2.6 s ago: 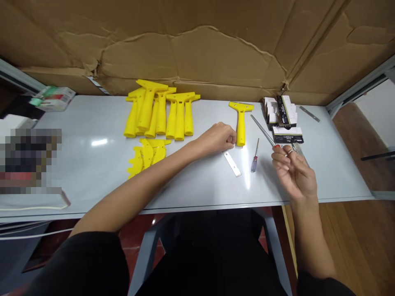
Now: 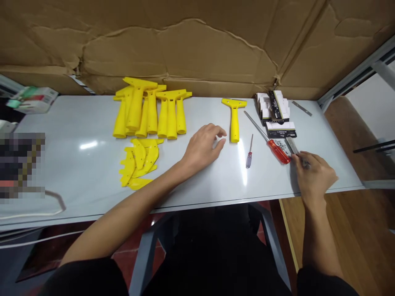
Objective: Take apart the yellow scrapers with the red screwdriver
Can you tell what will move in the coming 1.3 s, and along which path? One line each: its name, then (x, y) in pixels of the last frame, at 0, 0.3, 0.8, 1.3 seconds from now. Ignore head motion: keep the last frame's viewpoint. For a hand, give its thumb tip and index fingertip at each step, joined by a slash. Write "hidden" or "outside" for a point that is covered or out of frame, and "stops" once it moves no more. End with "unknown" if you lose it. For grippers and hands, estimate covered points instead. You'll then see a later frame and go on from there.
yellow scraper with blade: (235, 119) (236, 120) (212, 158) (213, 168)
small screwdriver with purple-red handle: (249, 154) (249, 154) (260, 140) (260, 142)
left hand: (223, 139)/(226, 138) (238, 121)/(234, 109) (193, 170)/(208, 155) (190, 178)/(210, 170)
right hand: (296, 155)/(300, 154) (271, 156)/(271, 152) (261, 150)/(259, 143) (286, 130)/(285, 132)

